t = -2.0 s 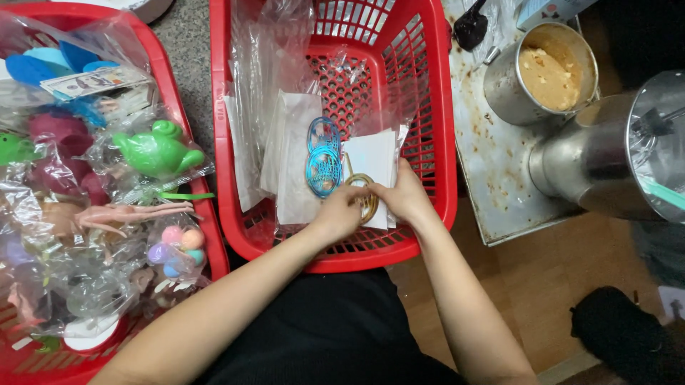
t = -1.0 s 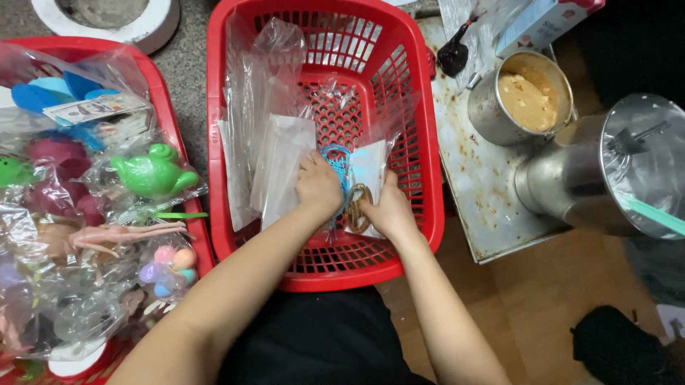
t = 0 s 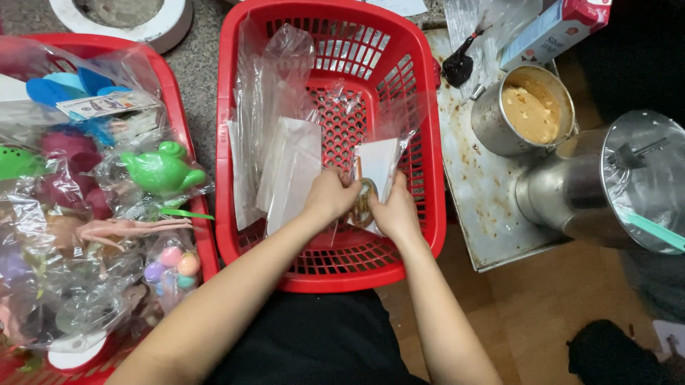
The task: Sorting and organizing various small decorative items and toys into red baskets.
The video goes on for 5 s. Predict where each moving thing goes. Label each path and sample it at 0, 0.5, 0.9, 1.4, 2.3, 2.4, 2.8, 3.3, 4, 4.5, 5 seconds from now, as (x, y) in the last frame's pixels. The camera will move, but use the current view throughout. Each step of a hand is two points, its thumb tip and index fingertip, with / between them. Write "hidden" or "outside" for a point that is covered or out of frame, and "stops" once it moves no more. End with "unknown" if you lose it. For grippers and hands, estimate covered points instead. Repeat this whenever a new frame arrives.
stack of bagged cake toppers: (377, 176) (371, 175) (373, 173) (373, 173) (370, 175) (374, 173) (375, 170) (384, 173) (363, 182) (365, 169) (365, 180)
clear bag with gold topper: hidden (321, 197) (321, 197) (349, 180) hidden hidden hidden hidden hidden hidden hidden
black topper on white card: hidden hidden hidden hidden (303, 177) (303, 180) (327, 162) (349, 194) hidden hidden hidden
left hand: (355, 180)/(341, 179) (345, 207)/(341, 189) (296, 197)/(297, 158) (334, 189)/(326, 159) (301, 190)/(284, 171) (299, 195)/(278, 160) (317, 205)/(320, 189) (353, 208)/(329, 170) (319, 181)/(325, 147) (334, 188)/(330, 148) (330, 181)/(322, 154)
right hand: (372, 197)/(395, 171) (372, 197)/(394, 175) (374, 195)/(396, 172) (370, 200)/(394, 177) (371, 199)/(391, 175) (373, 196)/(393, 173) (372, 194)/(392, 172) (371, 194)/(384, 176) (373, 198)/(387, 176) (362, 173)/(388, 152) (366, 188)/(399, 148)

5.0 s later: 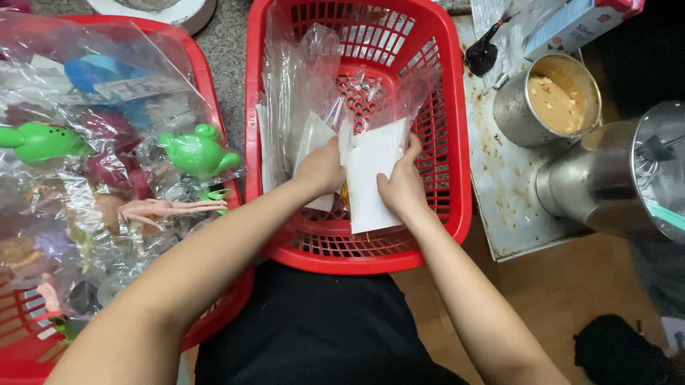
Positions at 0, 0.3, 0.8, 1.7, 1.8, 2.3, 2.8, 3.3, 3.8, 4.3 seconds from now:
stack of bagged cake toppers: (380, 166) (377, 165) (380, 158) (371, 153) (379, 150) (382, 130) (380, 155) (381, 146) (382, 150) (382, 144)
large white card packet: hidden hidden (330, 141) (334, 158) (335, 165) (328, 169) (99, 82) (123, 62) stops
left hand: (345, 166)/(336, 139) (330, 167)/(324, 116) (388, 163)/(353, 152) (339, 145)/(342, 155) (328, 138)/(338, 155) (314, 131)/(330, 145) (37, 47)/outside (336, 168)/(325, 145) (314, 138)/(316, 91) (354, 163)/(361, 117)
right hand: (381, 174)/(416, 133) (379, 167)/(419, 133) (387, 159)/(400, 145) (356, 177)/(391, 141) (370, 171)/(407, 124) (350, 166)/(370, 134) (359, 182)/(372, 143) (356, 190)/(385, 131) (381, 180)/(396, 125) (371, 167)/(395, 119)

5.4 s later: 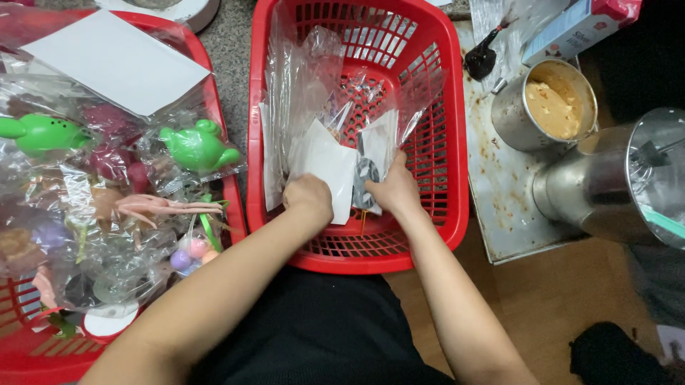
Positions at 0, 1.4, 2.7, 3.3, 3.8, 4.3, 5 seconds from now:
stack of bagged cake toppers: (377, 155) (392, 143) (385, 148) stops
white card packet: (326, 169) (335, 174) (123, 65) (114, 63) stops
cartoon figure topper packet: hidden hidden (340, 147) (350, 152) (371, 176) (364, 178) (364, 179)
left hand: (318, 202)/(308, 184) (319, 211)/(309, 193) (208, 81)/(201, 55) (330, 136)/(320, 96) (371, 151)/(377, 154) (330, 138)/(322, 119) (305, 119)/(295, 91)
right hand: (368, 185)/(402, 151) (385, 170)/(423, 127) (379, 173)/(410, 146) (379, 171)/(411, 144) (398, 135)/(411, 139) (376, 170)/(408, 143) (377, 169)/(406, 145)

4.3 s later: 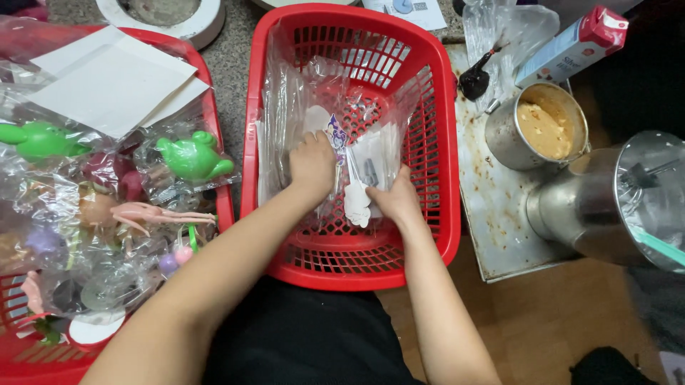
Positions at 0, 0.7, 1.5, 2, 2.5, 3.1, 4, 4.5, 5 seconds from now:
stack of bagged cake toppers: (377, 166) (376, 165) (380, 156) (378, 164) (378, 164) (375, 161) (383, 157) (382, 165) (362, 174)
purple pony topper packet: hidden hidden (319, 139) (321, 139) (321, 151) (326, 134) (363, 172) (371, 182) (359, 178)
left hand: (323, 158)/(316, 140) (299, 140)/(288, 113) (378, 188)/(373, 186) (334, 157)/(343, 165) (318, 145)/(328, 155) (326, 160)/(310, 118) (386, 204)/(382, 199) (360, 206)/(355, 188) (334, 200)/(320, 155)
right hand: (368, 190)/(400, 163) (369, 189)/(398, 166) (384, 179)/(398, 164) (373, 182)/(392, 166) (373, 183)/(393, 166) (372, 183)/(395, 168) (385, 179)/(395, 168) (381, 189)/(415, 165) (363, 188)/(403, 158)

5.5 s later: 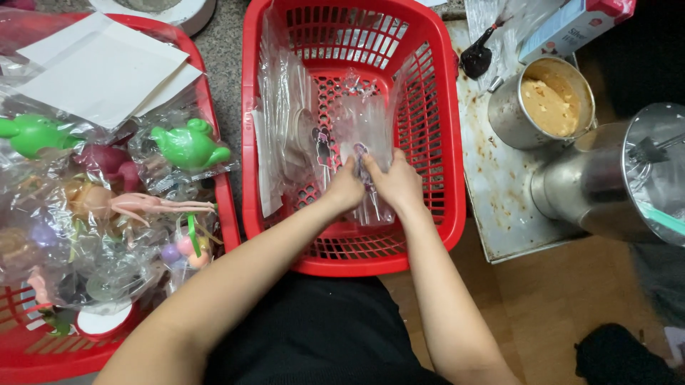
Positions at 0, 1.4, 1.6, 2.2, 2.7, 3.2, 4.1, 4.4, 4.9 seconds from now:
stack of bagged cake toppers: (364, 150) (381, 157) (381, 159) (383, 165) (382, 161) (382, 160) (373, 169) (384, 136) (385, 162)
bag of oval toppers: (300, 134) (300, 134) (300, 134) (337, 132) (326, 123) (357, 162) (443, 146) (404, 185) (418, 177)
left hand: (357, 181)/(350, 156) (331, 181)/(323, 136) (272, 137)/(253, 97) (342, 176)/(343, 165) (336, 177)/(337, 136) (366, 246)/(360, 186) (409, 122)/(422, 118) (393, 166)/(400, 166) (353, 169)/(302, 148)
right hand: (365, 159)/(400, 148) (372, 173)/(403, 157) (371, 174)/(400, 158) (372, 172)/(401, 157) (372, 172)/(404, 158) (376, 169)/(401, 159) (335, 178)/(379, 149) (347, 197)/(360, 183) (359, 200)/(391, 161)

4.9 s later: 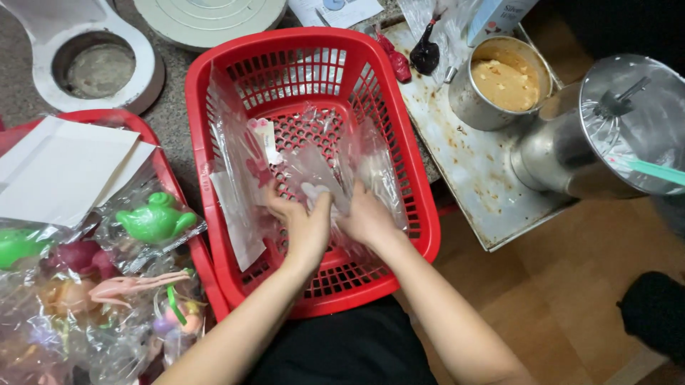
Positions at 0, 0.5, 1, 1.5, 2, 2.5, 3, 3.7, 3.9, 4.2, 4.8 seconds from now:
stack of bagged cake toppers: (337, 187) (343, 196) (350, 202) (353, 211) (354, 218) (388, 192) stops
rainbow topper packet: hidden (234, 162) (234, 162) (234, 162) (234, 162) (273, 160) (302, 161) (340, 198) (344, 197) stops
small round topper packet: hidden hidden hidden hidden hidden hidden hidden (277, 166) (277, 166) (277, 166) (309, 192)
left hand: (324, 194)/(273, 184) (360, 194)/(309, 177) (364, 213)/(326, 192) (361, 224)/(322, 204) (363, 232)/(318, 202) (262, 214)/(253, 191) (309, 179)/(280, 148) (342, 255)/(350, 226) (352, 254)/(354, 239) (357, 271)/(367, 253) (289, 233)/(264, 204)
right hand: (338, 221)/(362, 176) (329, 116)/(335, 96) (335, 125)/(332, 129) (318, 167)/(318, 151) (274, 143)/(285, 131) (290, 162)/(297, 167) (315, 176)/(313, 175) (358, 207)/(367, 172) (339, 216)/(359, 168) (253, 223)/(268, 186) (315, 212)/(326, 177)

